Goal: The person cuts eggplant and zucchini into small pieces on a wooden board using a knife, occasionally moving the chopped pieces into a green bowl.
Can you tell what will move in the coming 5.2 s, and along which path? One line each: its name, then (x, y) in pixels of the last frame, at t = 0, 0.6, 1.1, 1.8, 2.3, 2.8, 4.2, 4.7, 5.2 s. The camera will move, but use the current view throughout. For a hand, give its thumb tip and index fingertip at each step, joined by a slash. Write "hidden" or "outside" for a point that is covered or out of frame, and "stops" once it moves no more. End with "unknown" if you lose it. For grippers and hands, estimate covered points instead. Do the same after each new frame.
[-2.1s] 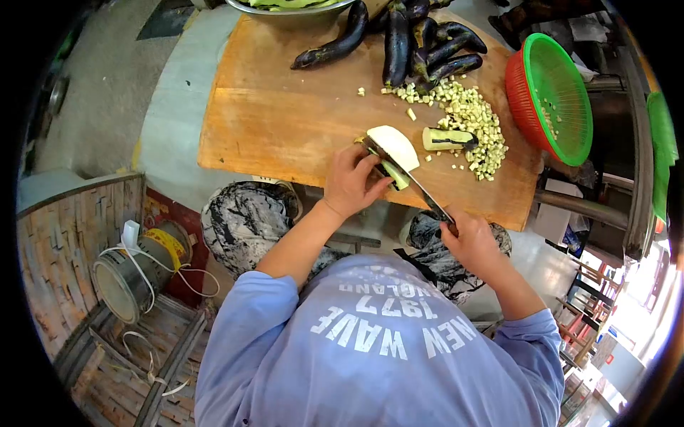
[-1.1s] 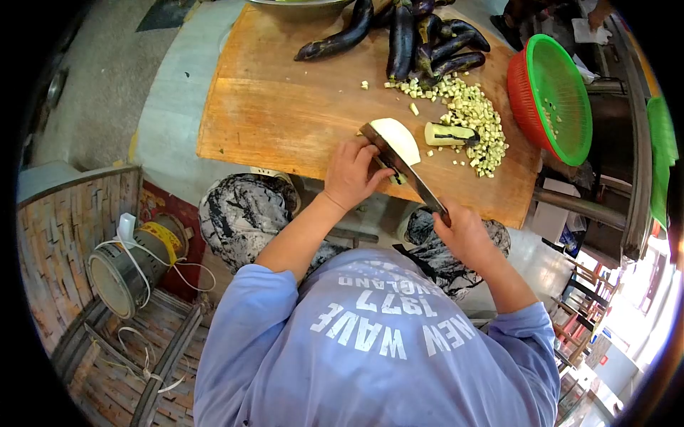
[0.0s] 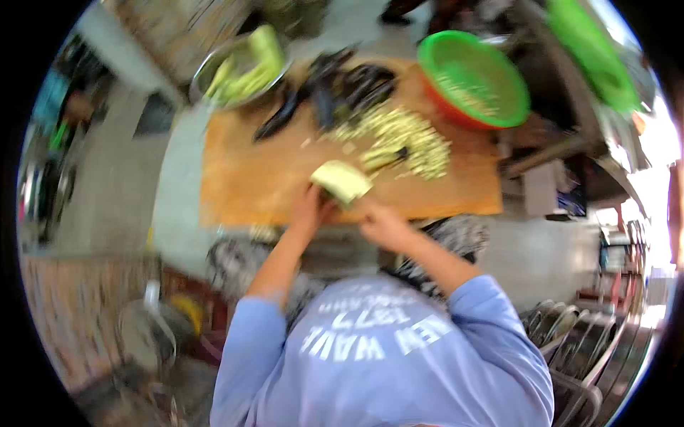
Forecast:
cleaver: (344, 201) (378, 205) (404, 188) (354, 191) (341, 179) (334, 182) (333, 188) (334, 194) (331, 175)
thick peeled eggplant piece: (340, 183) (340, 190) (270, 165) (268, 175) (268, 175) (268, 175) (268, 175) (273, 164) (318, 185)
eggplant slice: hidden hidden (337, 186) (327, 203) (328, 190) (329, 193) (336, 192) (344, 175) (344, 175)
left hand: (332, 202)/(322, 185) (324, 201)/(338, 178) (269, 186)/(255, 158) (317, 224)/(321, 208) (328, 200)/(323, 190) (328, 199)/(322, 189) (325, 207)/(320, 195) (278, 179)/(261, 148) (324, 203)/(309, 186)
right hand: (365, 226)/(356, 202) (388, 229)/(384, 206) (408, 234)/(409, 227) (380, 224)/(385, 221) (373, 207)/(377, 199) (367, 209)/(371, 205) (362, 216)/(365, 211) (360, 226)/(364, 219) (357, 207)/(362, 201)

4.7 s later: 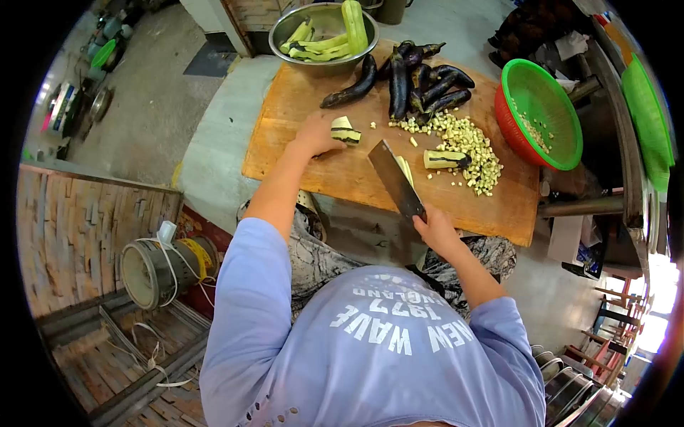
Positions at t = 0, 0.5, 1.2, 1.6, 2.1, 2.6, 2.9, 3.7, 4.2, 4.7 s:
cleaver: (397, 179) (398, 160) (397, 160) (384, 158) (387, 163) (385, 162) (378, 160) (379, 161) (387, 159) (369, 164)
thick peeled eggplant piece: (341, 131) (382, 166) (387, 168) (390, 166) (390, 165) (391, 164) (389, 164) (396, 163) (406, 157) (406, 157)
left hand: (343, 148)/(332, 112) (384, 185)/(373, 164) (381, 178)/(380, 162) (380, 179)/(378, 163) (379, 177)/(375, 164) (375, 178)/(373, 166) (376, 176)/(375, 163) (373, 183)/(375, 171) (347, 138)/(346, 135) (441, 169)/(439, 152)
right hand: (413, 218)/(418, 213) (415, 199)/(420, 195) (420, 202)/(426, 197) (409, 198)/(414, 194) (414, 199)/(418, 194) (411, 199)/(416, 195) (401, 197)/(407, 194) (398, 200)/(404, 197) (402, 206)/(407, 201) (387, 214)/(391, 197)

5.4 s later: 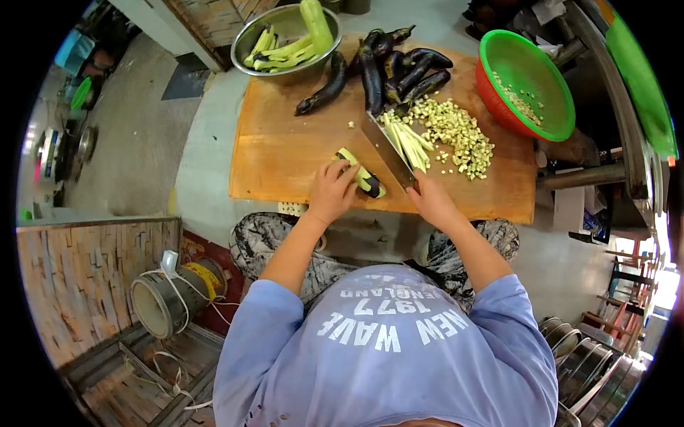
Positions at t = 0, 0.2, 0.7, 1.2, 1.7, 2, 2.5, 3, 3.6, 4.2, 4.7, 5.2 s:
cleaver: (388, 151) (365, 162) (356, 163) (365, 172) (360, 162) (364, 175) (357, 169) (371, 153) (356, 163) (355, 165) (350, 173) (354, 172)
striped eggplant piece with dark tip: (360, 173) (358, 174) (355, 171) (360, 172) (357, 175) (357, 178) (357, 179) (357, 174) (362, 172) (363, 172) (378, 178) (382, 173)
left hand: (353, 185)/(358, 169) (354, 181)/(352, 167) (355, 181)/(351, 167) (354, 180)/(348, 167) (353, 180)/(347, 167) (354, 179)/(344, 169) (352, 179)/(345, 169) (357, 182)/(357, 167) (352, 180)/(350, 164) (351, 182)/(347, 169) (366, 166)/(374, 162) (370, 159)/(380, 155)
right hand: (408, 189)/(415, 184) (398, 205)/(404, 196) (386, 201)/(392, 194) (399, 212)/(403, 202) (389, 203)/(395, 195) (395, 216)/(401, 209) (388, 205)/(394, 200) (393, 192)/(398, 186) (379, 203)/(385, 196) (379, 207)/(387, 200) (376, 213)/(378, 205) (377, 214)/(379, 204)

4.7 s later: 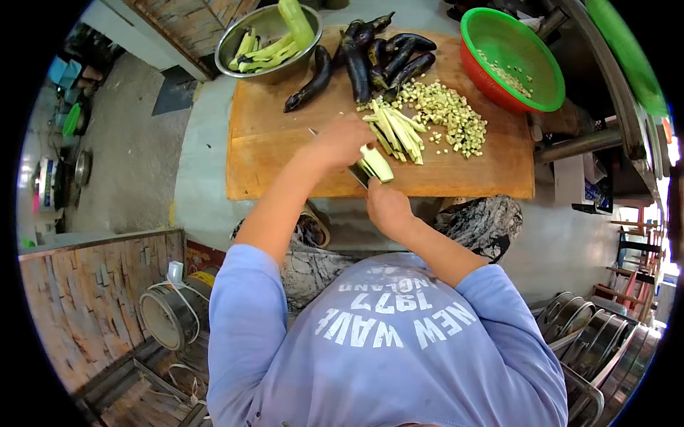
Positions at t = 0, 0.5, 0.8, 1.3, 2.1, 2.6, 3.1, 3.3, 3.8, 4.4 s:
cleaver: (344, 162) (348, 161) (347, 163) (376, 142) (361, 145) (350, 152) (338, 158) (339, 154) (338, 159) (346, 163)
striped eggplant piece with dark tip: (372, 163) (376, 159) (375, 164) (353, 130) (343, 164) (343, 165) (341, 165) (342, 166) (342, 168) (345, 163)
left hand: (359, 153)/(366, 148) (362, 146)/(372, 142) (358, 152)/(369, 149) (327, 124)/(343, 112) (337, 180)/(340, 163) (344, 174)/(339, 162) (344, 174)/(339, 163) stops
right hand: (374, 200)/(376, 191) (375, 200)/(377, 190) (374, 200)/(375, 190) (391, 174)/(398, 166) (394, 176)/(395, 167) (387, 183)/(390, 176) (380, 185)/(381, 176) (377, 181)/(381, 174) (380, 185)/(382, 177) (386, 186)/(390, 181)

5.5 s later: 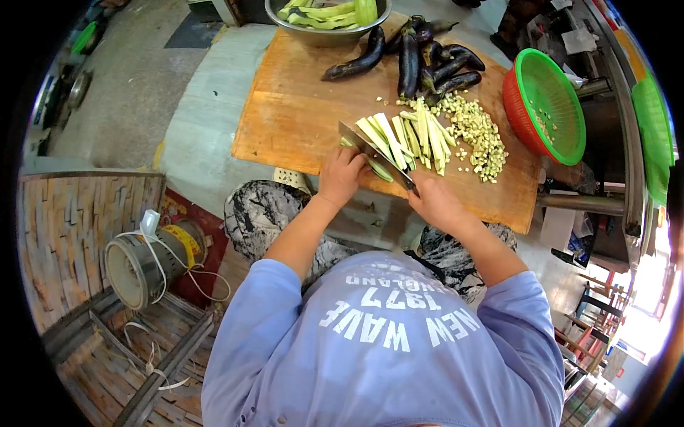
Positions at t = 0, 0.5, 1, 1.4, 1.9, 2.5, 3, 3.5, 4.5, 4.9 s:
cleaver: (375, 155) (373, 159) (385, 144) (404, 141) (456, 130) (459, 153) (419, 173) (471, 157) (466, 160) (474, 166)
thick peeled eggplant piece: (423, 137) (423, 137) (423, 137) (423, 137) (423, 137) (430, 135) (409, 131) (413, 137) (412, 147) (404, 143)
striped eggplant piece with dark tip: (375, 148) (377, 144) (389, 143) (377, 146) (389, 139) (407, 129) (399, 136) (404, 140) (406, 151) (406, 151)
left hand: (364, 167)/(364, 156) (360, 167)/(361, 156) (368, 167)/(368, 157) (370, 164)/(370, 155) (375, 161)/(376, 149) (427, 131)/(377, 121) (425, 144)/(405, 103) (424, 170)/(429, 116) (426, 180)/(431, 123) (433, 177)/(438, 168)
right hand: (409, 193)/(412, 184) (394, 192)/(396, 188) (402, 178)/(403, 175) (415, 171)/(415, 173) (455, 170)/(457, 174) (467, 198)/(475, 191) (382, 199)/(385, 193) (470, 200)/(476, 194) (469, 204)/(474, 199) (471, 209)/(477, 206)

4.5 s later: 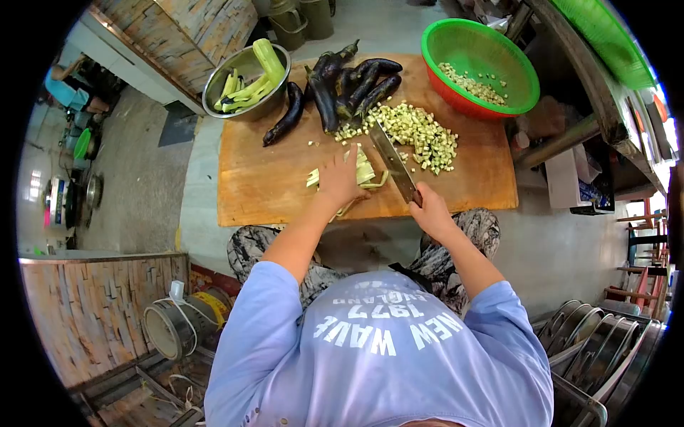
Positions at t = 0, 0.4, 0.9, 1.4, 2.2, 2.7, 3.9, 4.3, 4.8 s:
cleaver: (392, 162) (407, 164) (411, 166) (410, 166) (371, 163) (407, 152) (396, 142) (387, 147) (392, 150)
thick peeled eggplant piece: (347, 172) (340, 172) (344, 177) (341, 171) (341, 173) (364, 161) stops
striped eggplant piece with dark tip: (343, 178) (344, 178) (347, 188) (342, 179) (338, 181) (360, 165) stops
left hand: (370, 196)/(353, 145) (376, 191)/(378, 181) (336, 153)/(337, 148) (370, 214)/(371, 172) (358, 194)/(339, 145) (380, 183)/(369, 136) (390, 173)/(368, 143) stops
right hand: (412, 203)/(418, 195) (421, 206)/(428, 201) (422, 204)/(427, 200) (421, 207)/(426, 200) (392, 204)/(395, 196) (423, 187)/(428, 180) (413, 180)/(420, 173) (410, 184)/(415, 178) (417, 189)/(421, 181)

